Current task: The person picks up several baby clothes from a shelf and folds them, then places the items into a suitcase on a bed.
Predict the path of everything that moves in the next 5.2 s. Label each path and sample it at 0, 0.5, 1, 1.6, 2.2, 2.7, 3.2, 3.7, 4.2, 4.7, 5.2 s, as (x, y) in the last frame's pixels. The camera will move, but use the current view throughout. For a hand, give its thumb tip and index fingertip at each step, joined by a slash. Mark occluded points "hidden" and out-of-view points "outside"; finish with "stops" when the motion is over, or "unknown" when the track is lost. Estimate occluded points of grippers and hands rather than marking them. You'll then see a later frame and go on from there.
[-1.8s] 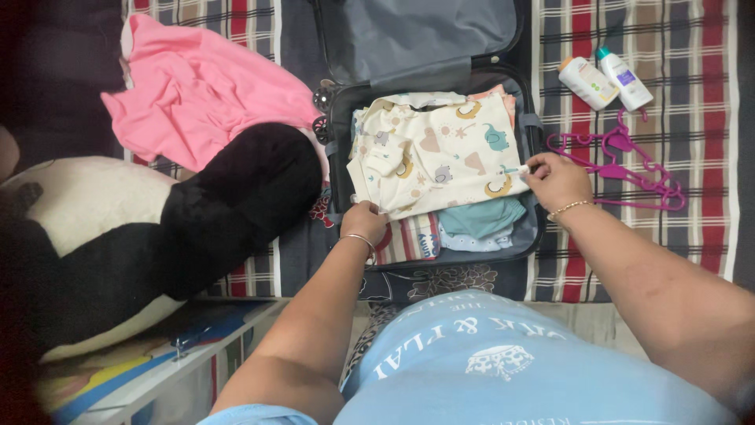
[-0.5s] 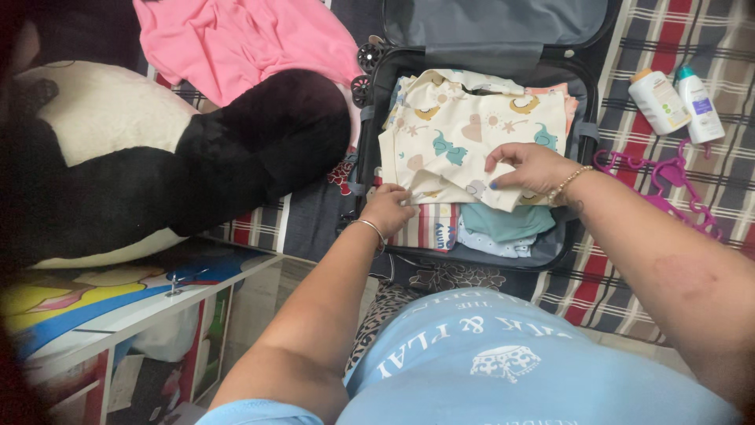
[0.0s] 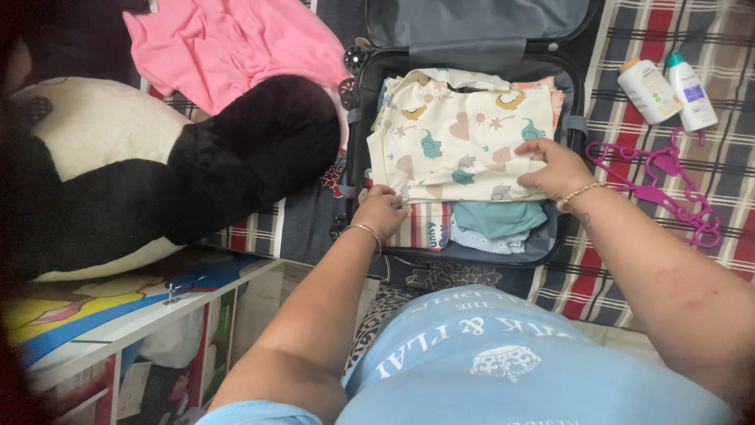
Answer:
cream animal-print baby shirt: (460, 139) (461, 136) (460, 136) (459, 142) (463, 141) (464, 138) (460, 137) (460, 141) (455, 158) (452, 157) (461, 155)
left hand: (406, 212)/(400, 202) (408, 212)/(400, 202) (404, 218)/(401, 203) (401, 222)/(401, 204) (403, 211)/(407, 197) (413, 204)/(418, 193) (419, 121)/(416, 125) (414, 135)/(418, 138) (399, 173)/(410, 174) (408, 191)/(413, 197) (408, 154)/(399, 163)
right hand: (520, 183)/(518, 155) (468, 190)/(464, 176) (451, 173)/(452, 164) (485, 143)/(493, 124) (518, 186)/(533, 176) (505, 175)/(506, 167) (482, 108)/(481, 89) (482, 123)/(483, 81) (526, 118)/(520, 115) (482, 180)/(478, 146) (438, 223)/(421, 210)

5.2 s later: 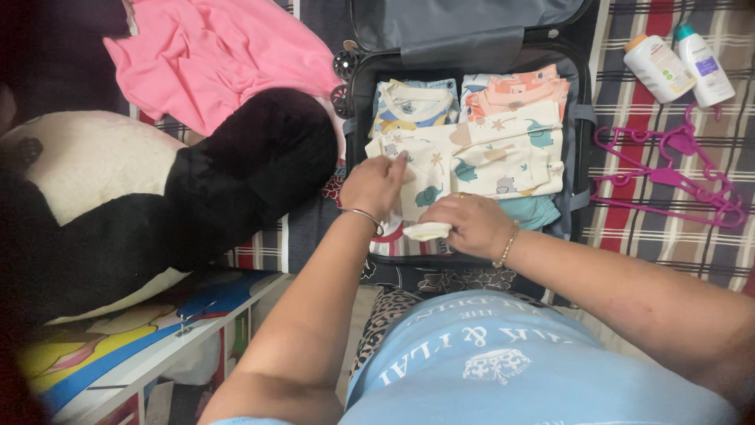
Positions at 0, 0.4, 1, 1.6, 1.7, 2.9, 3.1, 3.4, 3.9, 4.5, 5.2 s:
cream animal-print baby shirt: (462, 159) (459, 160) (455, 161) (484, 151) (494, 150) (441, 168) (429, 171) (434, 173) (471, 253) stops
teal baby pants: (528, 213) (528, 213) (528, 213) (528, 213) (528, 213) (528, 213) (528, 183) (518, 189) (702, 278) (585, 234) (549, 201)
left hand: (407, 161)/(398, 169) (405, 158)/(401, 152) (393, 204)/(368, 188) (453, 161)/(445, 170) (475, 156)/(470, 163) (415, 179)/(407, 167) (402, 182)/(388, 176) (405, 172)/(367, 153) (550, 201)/(547, 72) (481, 128)/(491, 123) (459, 130)/(468, 109)
right hand: (445, 230)/(425, 219) (479, 160)/(478, 154) (470, 187)/(477, 143) (433, 214)/(444, 163) (442, 196)/(448, 164) (496, 206)/(496, 199) (514, 199)/(542, 177) (501, 195)/(521, 180) (544, 179)/(540, 154) (589, 77)/(560, 84) (546, 160)/(516, 124)

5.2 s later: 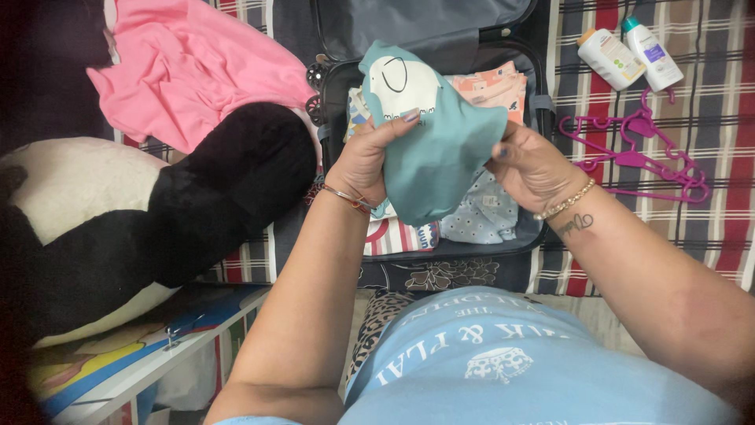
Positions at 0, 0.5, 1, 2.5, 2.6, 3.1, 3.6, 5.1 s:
cream animal-print baby shirt: (387, 209) (387, 209) (387, 209) (376, 160) (365, 164) (333, 180) (324, 181) (382, 169)
teal baby pants: (434, 136) (446, 123) (440, 107) (476, 145) (456, 149) (378, 168) (321, 125) (394, 147)
left hand: (412, 119)/(422, 101) (423, 123)/(430, 116) (418, 116)/(404, 106) (338, 180)/(343, 155) (328, 191)/(323, 164) (293, 210)/(285, 191) (303, 180)/(302, 186) (380, 187)/(353, 184)
right hand: (497, 142)/(473, 114) (491, 131)/(478, 106) (481, 124)/(490, 105) (488, 165)/(513, 101) (476, 166)/(500, 100) (437, 168)/(460, 104) (433, 150)/(421, 112) (448, 191)/(440, 215)

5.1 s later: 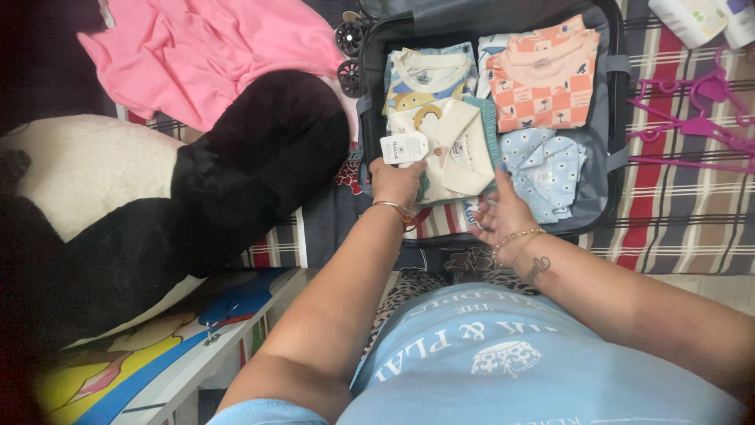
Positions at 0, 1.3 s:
cream animal-print baby shirt: (446, 148) (535, 177)
teal baby pants: (488, 124) (548, 131)
left hand: (423, 164)/(390, 162) (515, 227)/(516, 182)
right hand: (500, 168)/(485, 193) (543, 208)/(545, 153)

